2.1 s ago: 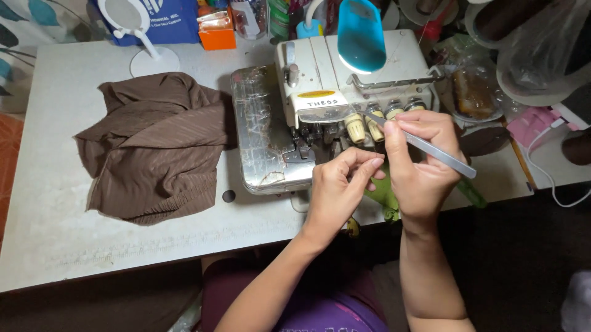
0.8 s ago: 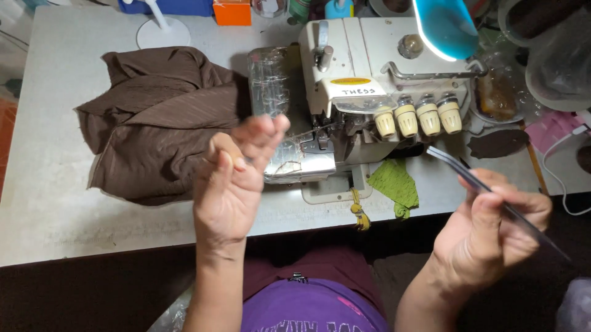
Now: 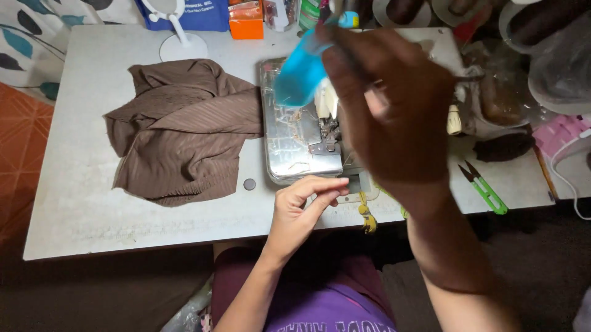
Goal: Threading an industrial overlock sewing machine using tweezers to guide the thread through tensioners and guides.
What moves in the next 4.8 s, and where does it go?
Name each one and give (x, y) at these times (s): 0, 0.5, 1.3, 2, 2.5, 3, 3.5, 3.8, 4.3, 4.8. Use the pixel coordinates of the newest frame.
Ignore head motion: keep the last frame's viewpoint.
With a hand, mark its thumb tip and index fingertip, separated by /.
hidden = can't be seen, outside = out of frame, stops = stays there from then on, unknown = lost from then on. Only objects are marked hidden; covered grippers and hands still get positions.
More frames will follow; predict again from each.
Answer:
metal tweezers: (369, 72) (387, 224) (416, 237) (404, 251) (402, 249) (400, 248) (440, 222) (463, 207) (430, 167) (435, 165)
blue gooseneck lamp: (302, 69) (243, 97) stops
thin sewing thread: hidden (339, 169) (348, 181) (349, 185) (350, 185) (352, 186) (361, 166) (366, 156) (373, 141) (378, 142)
left hand: (336, 193)/(345, 181) (321, 188)/(321, 175) (333, 203)/(329, 175) (343, 211)/(345, 198) (346, 211)/(347, 197) (348, 212)/(350, 196) (295, 204)/(301, 188) (282, 197)/(289, 185) (292, 197)/(299, 185) (294, 196)/(300, 184)
right hand: (333, 57)/(318, 41) (384, 208)/(346, 181) (385, 231)/(403, 226) (373, 238)/(390, 240) (370, 234)/(387, 236) (370, 232)/(383, 236) (559, 215)/(556, 214) (458, 197)/(458, 199) (410, 159)/(423, 159) (414, 158)/(428, 159)

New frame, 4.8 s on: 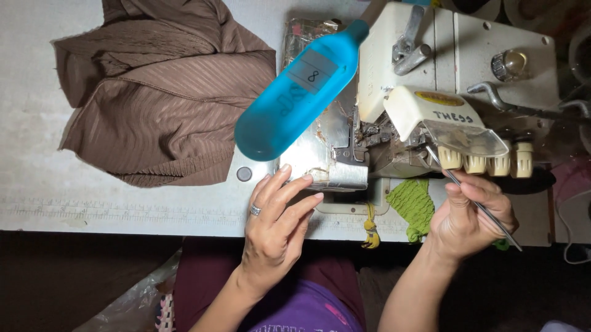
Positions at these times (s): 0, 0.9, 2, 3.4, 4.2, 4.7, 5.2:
metal tweezers: (474, 199) (467, 197) (454, 211) hidden hidden hidden (392, 280)
thin sewing thread: (411, 154) (405, 154) (407, 156) (293, 197) (293, 199) (284, 198) (275, 204)
left hand: (308, 207)/(319, 196) (313, 205)/(324, 194) (315, 210)/(327, 199) (276, 204)/(276, 201) (274, 209)/(271, 212) (265, 208)/(264, 210) (257, 210)/(255, 213)
right hand: (451, 184)/(468, 189) (441, 181)/(462, 185) (426, 178)/(444, 187) (589, 159)/(561, 153) (585, 244)/(586, 257) unknown

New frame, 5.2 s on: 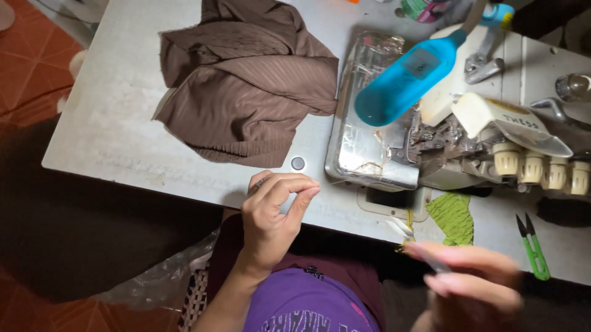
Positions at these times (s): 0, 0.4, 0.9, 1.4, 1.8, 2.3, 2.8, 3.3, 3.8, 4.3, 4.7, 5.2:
metal tweezers: (434, 263) (398, 248) (386, 251) (420, 241) (488, 228) (488, 210) (488, 208) (489, 211) (483, 210) (486, 211) (490, 208) (493, 209)
thin sewing thread: (333, 183) (337, 186) (336, 189) (363, 191) (430, 168) (431, 176) (427, 184) (425, 185) (435, 184) stops
left hand: (316, 185)/(315, 187) (316, 190)/(314, 192) (314, 196)/(312, 197) (283, 185)/(275, 168) (284, 166)/(283, 164) stops
right hand: (450, 271)/(461, 283) (363, 233)/(379, 235) (368, 242)/(364, 238) (391, 236)/(404, 236) (464, 212)/(478, 219) (477, 190)/(483, 200) (482, 187)/(483, 194) (477, 189)/(484, 195) (479, 190)/(475, 191) (472, 183)/(477, 192) (482, 181)/(480, 189) (486, 182)/(483, 189)

